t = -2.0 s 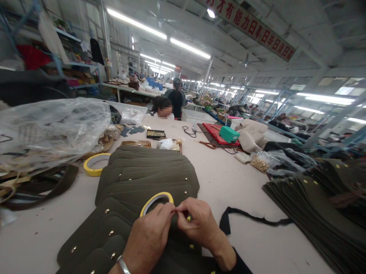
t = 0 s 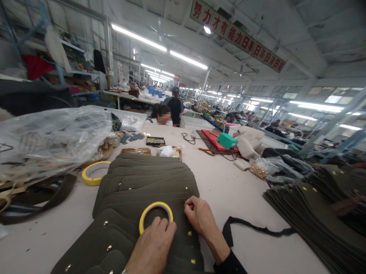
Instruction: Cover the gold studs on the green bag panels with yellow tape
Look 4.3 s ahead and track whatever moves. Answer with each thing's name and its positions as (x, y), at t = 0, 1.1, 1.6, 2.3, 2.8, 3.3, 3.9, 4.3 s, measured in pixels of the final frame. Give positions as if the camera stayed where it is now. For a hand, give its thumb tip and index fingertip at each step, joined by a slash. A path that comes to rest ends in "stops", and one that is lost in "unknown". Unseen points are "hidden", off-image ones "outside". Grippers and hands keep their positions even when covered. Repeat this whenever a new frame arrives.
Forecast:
yellow tape roll: (156, 219) hidden hidden (160, 204) (162, 219) stops
right hand: (190, 204)/(185, 206) (182, 217)/(176, 224) unknown

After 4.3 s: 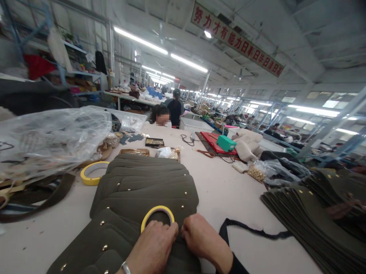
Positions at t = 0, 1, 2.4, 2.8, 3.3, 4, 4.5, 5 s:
yellow tape roll: (158, 221) (164, 216) (158, 220) (157, 220) (156, 219) (163, 216) (162, 217) (156, 211)
left hand: (170, 235)/(174, 241) (176, 228)/(183, 213) (165, 235)/(173, 237) (165, 236)/(173, 237) (166, 230)/(172, 235) (176, 225)/(182, 206) (177, 224)/(179, 231) (168, 222)/(171, 227)
right hand: (188, 233)/(184, 241) (185, 227)/(180, 231) (185, 211)/(181, 214) (189, 212)/(185, 213) (186, 213)/(183, 217) (184, 223)/(178, 225) (186, 217)/(184, 220) (192, 220)/(192, 222)

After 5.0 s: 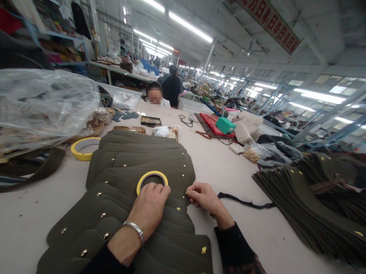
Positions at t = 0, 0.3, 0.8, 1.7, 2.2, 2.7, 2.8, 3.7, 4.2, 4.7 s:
yellow tape roll: (152, 185) (153, 187) (153, 187) (160, 186) (161, 186) (157, 187) (163, 188) (154, 189) (155, 185) (161, 186)
left hand: (165, 194)/(167, 198) (164, 196)/(168, 199) (165, 196)/(168, 199) (173, 192)/(179, 176) (171, 196)/(178, 187) (170, 199)/(175, 204) (171, 200)/(176, 203) (161, 201)/(169, 205) (162, 197)/(168, 202) (172, 193)/(178, 185)
right hand: (188, 192)/(187, 194) (187, 197)/(184, 201) (189, 196)/(186, 198) (187, 191)/(182, 189) (182, 195)/(176, 199) (178, 191)/(177, 195) (183, 186)/(183, 190) (186, 180)/(187, 173) (184, 182)/(181, 183) (186, 187)/(182, 188)

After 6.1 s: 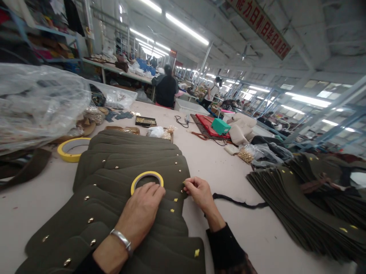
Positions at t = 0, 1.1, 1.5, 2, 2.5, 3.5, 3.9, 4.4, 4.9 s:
left hand: (159, 198)/(163, 200) (152, 202)/(160, 205) (153, 202)/(160, 205) (159, 195)/(165, 197) (165, 196)/(171, 178) (158, 201)/(164, 206) (154, 204)/(162, 209) (154, 203)/(162, 208) (156, 202)/(162, 206)
right hand: (185, 183)/(184, 186) (185, 195)/(181, 197) (184, 191)/(180, 197) (184, 195)/(181, 200) (176, 194)/(170, 190) (184, 177)/(183, 179) (180, 176)/(177, 179) (186, 179)/(181, 180) (181, 177)/(178, 182)

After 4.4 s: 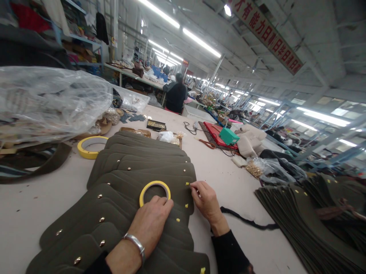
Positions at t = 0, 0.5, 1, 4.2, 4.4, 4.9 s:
yellow tape roll: (155, 196) (155, 195) (154, 192) (185, 193) (167, 205) (166, 204)
left hand: (162, 208)/(169, 215) (164, 207)/(169, 213) (164, 204)/(168, 208) (186, 205)/(186, 200) (179, 212)/(185, 196) (181, 219)/(183, 199)
right hand: (194, 187)/(189, 188) (189, 184)/(186, 189) (186, 178)/(181, 177) (180, 228)/(174, 220) (196, 209)/(190, 207) (187, 219)/(180, 217)

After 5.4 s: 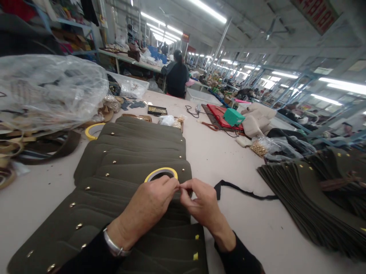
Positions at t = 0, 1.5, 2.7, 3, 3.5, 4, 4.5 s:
left hand: (175, 188)/(176, 192) (168, 194)/(173, 197) (172, 189)/(176, 192) (177, 192)/(185, 178) (176, 192)/(182, 189) (178, 189)/(179, 194) (170, 191)/(174, 194)
right hand: (184, 189)/(179, 192) (187, 194)/(184, 197) (187, 194)/(184, 198) (190, 190)/(185, 189) (186, 191)/(180, 195) (188, 179)/(189, 182) (186, 179)/(183, 182)

